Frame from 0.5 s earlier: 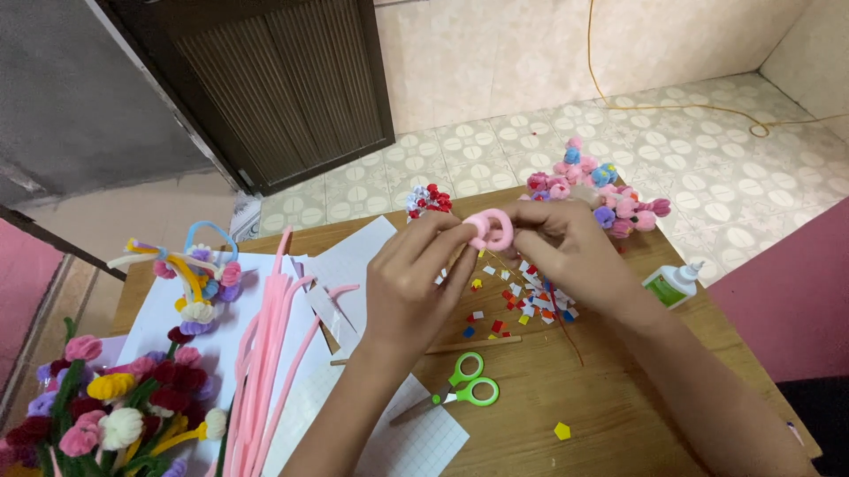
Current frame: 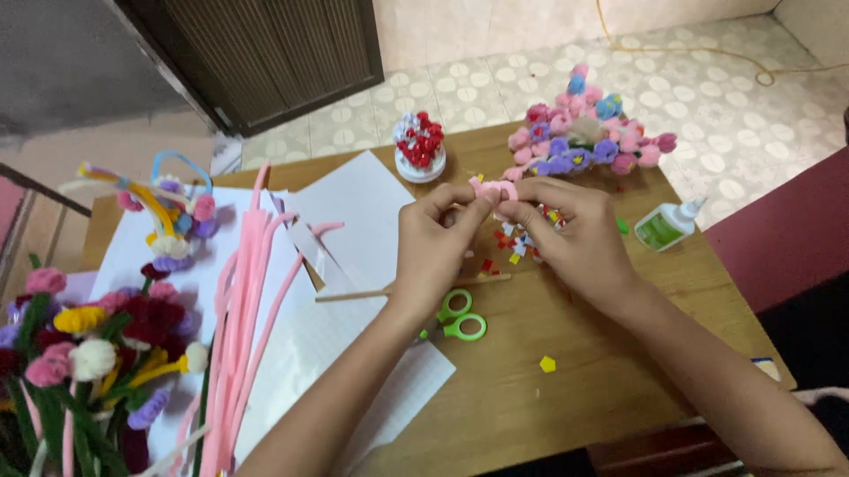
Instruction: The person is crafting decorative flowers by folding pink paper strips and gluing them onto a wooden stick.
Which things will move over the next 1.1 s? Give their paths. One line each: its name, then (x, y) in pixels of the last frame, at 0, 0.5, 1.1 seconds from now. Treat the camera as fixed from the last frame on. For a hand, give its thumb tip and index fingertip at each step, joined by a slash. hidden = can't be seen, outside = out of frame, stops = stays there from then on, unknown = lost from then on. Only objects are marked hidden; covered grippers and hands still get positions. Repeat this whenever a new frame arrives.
looped pink pipe cleaner: (495, 191) (464, 258) (486, 267)
left hand: (494, 196)/(490, 207) (475, 264)/(471, 269) (478, 271)/(481, 265)
right hand: (497, 201)/(493, 204) (477, 267)/(476, 260) (493, 243)/(486, 267)

